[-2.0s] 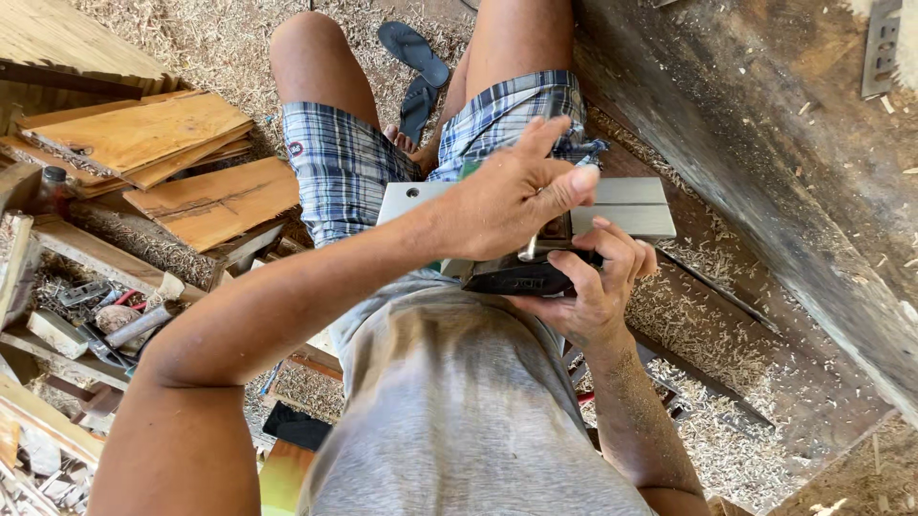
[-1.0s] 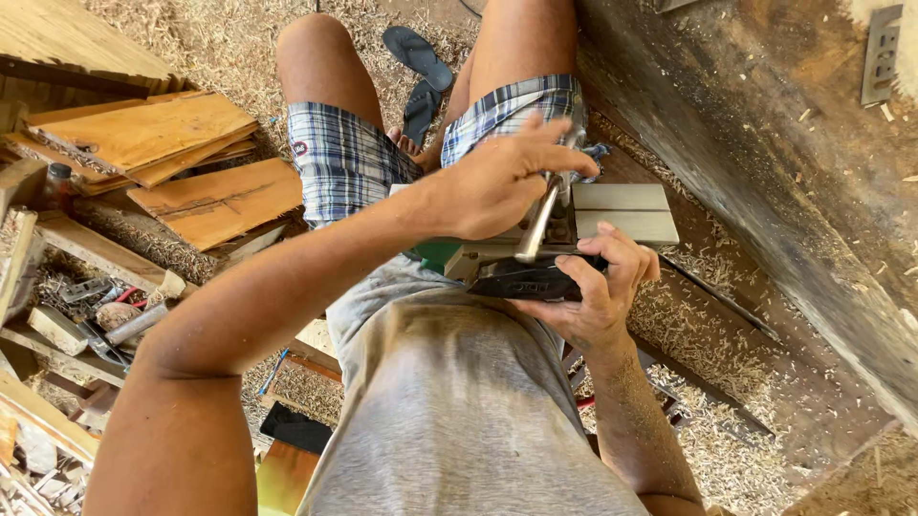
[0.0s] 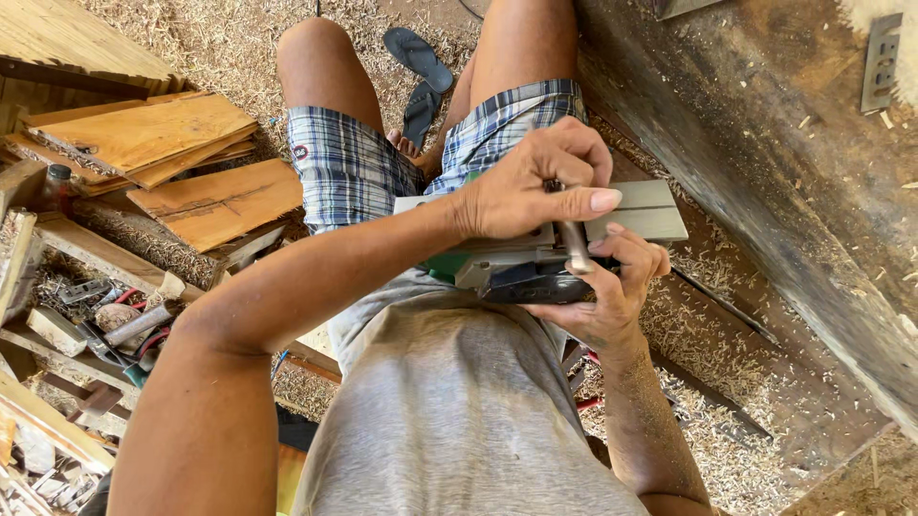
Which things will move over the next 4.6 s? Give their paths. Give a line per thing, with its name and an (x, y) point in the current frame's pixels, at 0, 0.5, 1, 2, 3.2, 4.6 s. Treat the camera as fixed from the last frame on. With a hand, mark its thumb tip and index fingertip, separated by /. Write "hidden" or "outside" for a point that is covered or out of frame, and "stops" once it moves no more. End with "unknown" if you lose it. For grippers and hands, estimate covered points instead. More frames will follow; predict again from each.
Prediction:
green and silver electric planer: (539, 248) (536, 249) (536, 245) (536, 244) (533, 250) (510, 238)
metal T-handle socket wrench: (562, 208) (542, 181) (566, 181) (553, 176) (566, 187) (510, 160)
left hand: (608, 213)/(571, 202) (565, 201)/(526, 159) (540, 206)/(592, 171) (537, 207)/(575, 163) (579, 219)/(573, 183) (524, 141)/(529, 163)
right hand: (516, 296)/(575, 264) (508, 300)/(568, 262) (507, 299)/(564, 263) (507, 302)/(564, 261) (504, 295)/(560, 261) (496, 306)/(534, 279)

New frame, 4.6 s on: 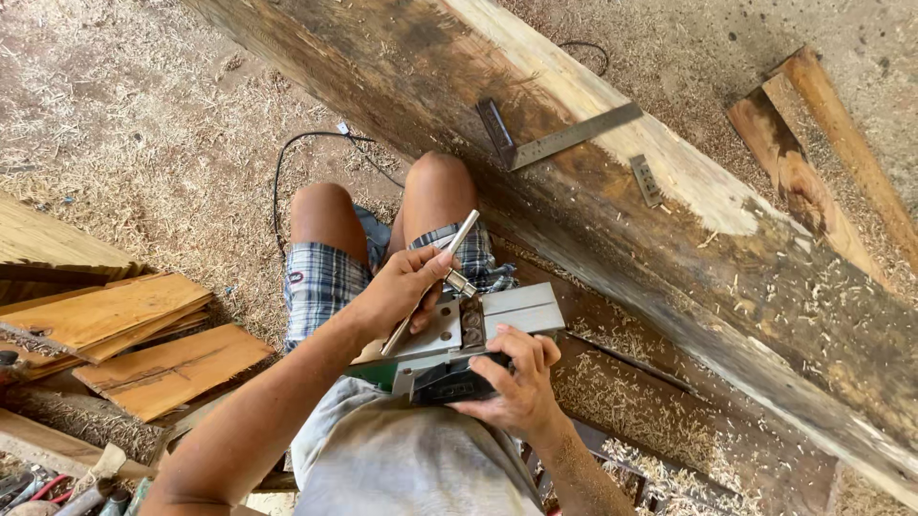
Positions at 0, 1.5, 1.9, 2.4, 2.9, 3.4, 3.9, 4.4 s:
green and silver electric planer: (452, 341) (469, 345) (464, 366) (460, 373) (486, 365) (460, 363) stops
metal T-handle socket wrench: (438, 275) (447, 267) (408, 316) (414, 310) (430, 296) (443, 292) (457, 298) (467, 295)
left hand: (445, 259)/(453, 275) (461, 257)/(448, 269) (409, 308)/(425, 307) (415, 305)/(433, 306) (437, 293)/(438, 298) (456, 294)/(456, 291) (477, 303)/(452, 292) (485, 305)/(455, 296)
right hand: (450, 404)/(474, 365) (548, 238)/(530, 233) (541, 299)/(530, 261) (546, 321)/(533, 281) (558, 300)/(546, 263) (499, 341)/(486, 232) (491, 273)/(512, 283) (529, 278)/(536, 288)

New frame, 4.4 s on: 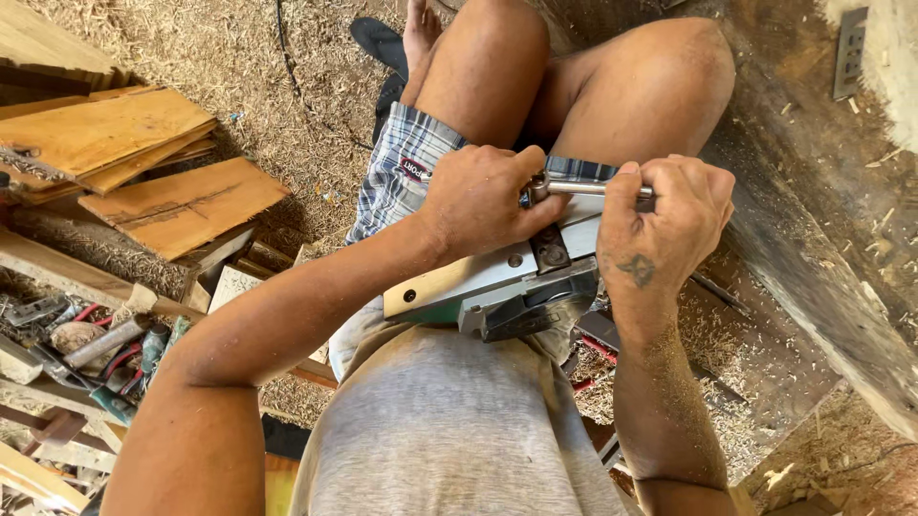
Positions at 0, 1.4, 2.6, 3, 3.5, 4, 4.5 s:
metal T-handle socket wrench: (542, 185) (533, 195) (518, 196) (529, 212) (541, 211) (553, 233) (515, 187)
left hand: (562, 200)/(527, 184) (566, 200)/(548, 195) (542, 202)/(511, 208) (548, 225)/(516, 226) (568, 229)/(539, 213) (562, 248)/(550, 225) (540, 201)/(527, 193)
right hand: (629, 175)/(633, 191) (639, 154)/(648, 140) (526, 302)/(558, 281) (524, 309)/(550, 285) (630, 215)/(646, 201) (629, 203)/(636, 229) (543, 281)/(560, 281)

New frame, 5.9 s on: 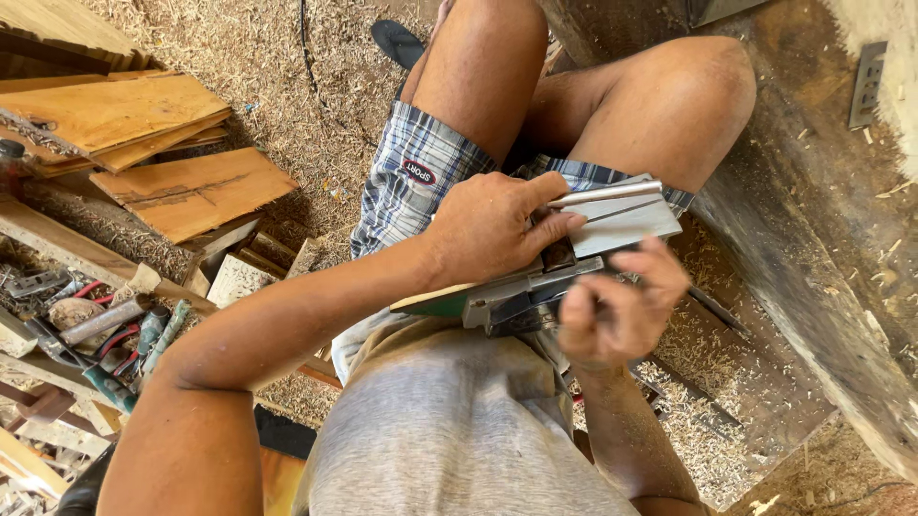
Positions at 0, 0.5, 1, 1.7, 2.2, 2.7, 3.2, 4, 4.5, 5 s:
green and silver electric planer: (536, 269) (535, 275) (535, 275) (540, 272) (535, 288) (535, 288) (530, 263) stops
metal T-handle socket wrench: (548, 205) (561, 212) (544, 208) (545, 218) (558, 224) (557, 240) (525, 200) (537, 207) stops
left hand: (577, 221)/(557, 209) (570, 226)/(548, 213) (579, 223)/(567, 206) (572, 232)/(554, 227) (580, 250)/(551, 221) (564, 256)/(543, 239) (546, 217)/(538, 201) (562, 219)/(563, 200) (565, 219)/(552, 202) (563, 222)/(557, 205)
right hand: (581, 275)/(597, 273) (635, 184)/(635, 218) (630, 245)/(639, 248) (558, 301)/(558, 292) (639, 200)/(648, 215) (626, 221)/(632, 252) (562, 286)/(571, 281) (552, 295)/(563, 294) stops

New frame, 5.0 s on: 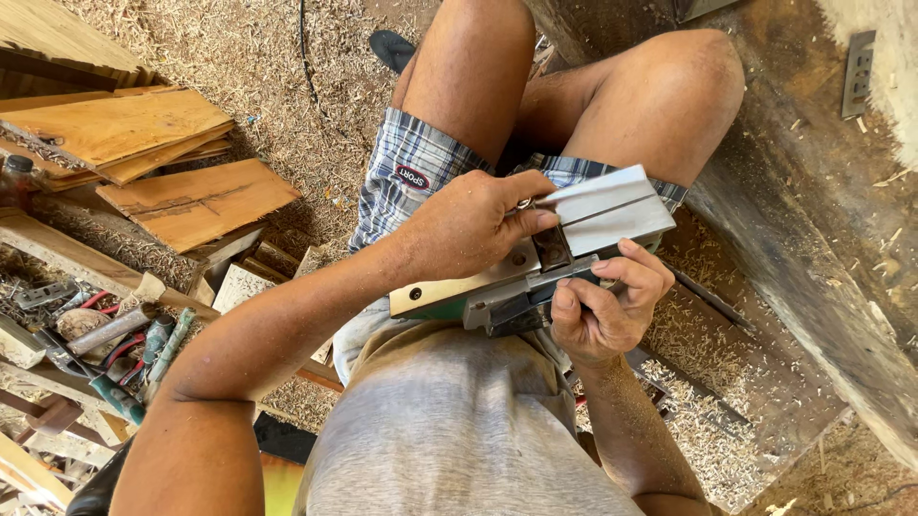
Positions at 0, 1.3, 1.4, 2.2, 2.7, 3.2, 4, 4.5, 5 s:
metal T-handle socket wrench: (528, 204) (552, 219) (552, 218) (522, 178) (529, 169) (547, 179) hidden hidden hidden
left hand: (558, 218)/(552, 203) (556, 229)/(533, 217) (557, 230)/(532, 216) (545, 181)/(529, 181) (545, 183)/(538, 182) (555, 200)/(536, 187) unknown
right hand: (555, 288)/(565, 289) (609, 206)/(622, 234) (609, 213)/(620, 235) (546, 281)/(555, 285) (603, 242)/(637, 116) (633, 281)/(583, 138) (720, 209)/(884, 216) (731, 175)/outside (724, 176)/(857, 162)

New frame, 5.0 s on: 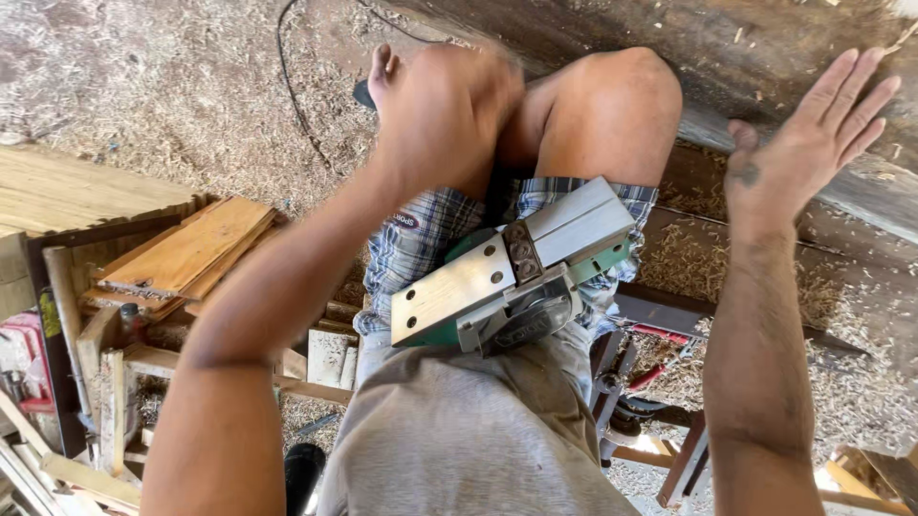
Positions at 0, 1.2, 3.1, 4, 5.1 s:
green and silver electric planer: (512, 272) (581, 284) (505, 257) stops
metal T-handle socket wrench: hidden hidden hidden (498, 202) (487, 162)
left hand: (528, 63)/(507, 76) (504, 299)/(505, 232) (402, 14)/(425, 8) (478, 222)/(517, 205) (474, 180)/(472, 161)
right hand: (718, 96)/(872, 22) (667, 286)/(630, 213) (566, 212)/(569, 193) (559, 201)/(562, 184) (444, 156)/(492, 170)

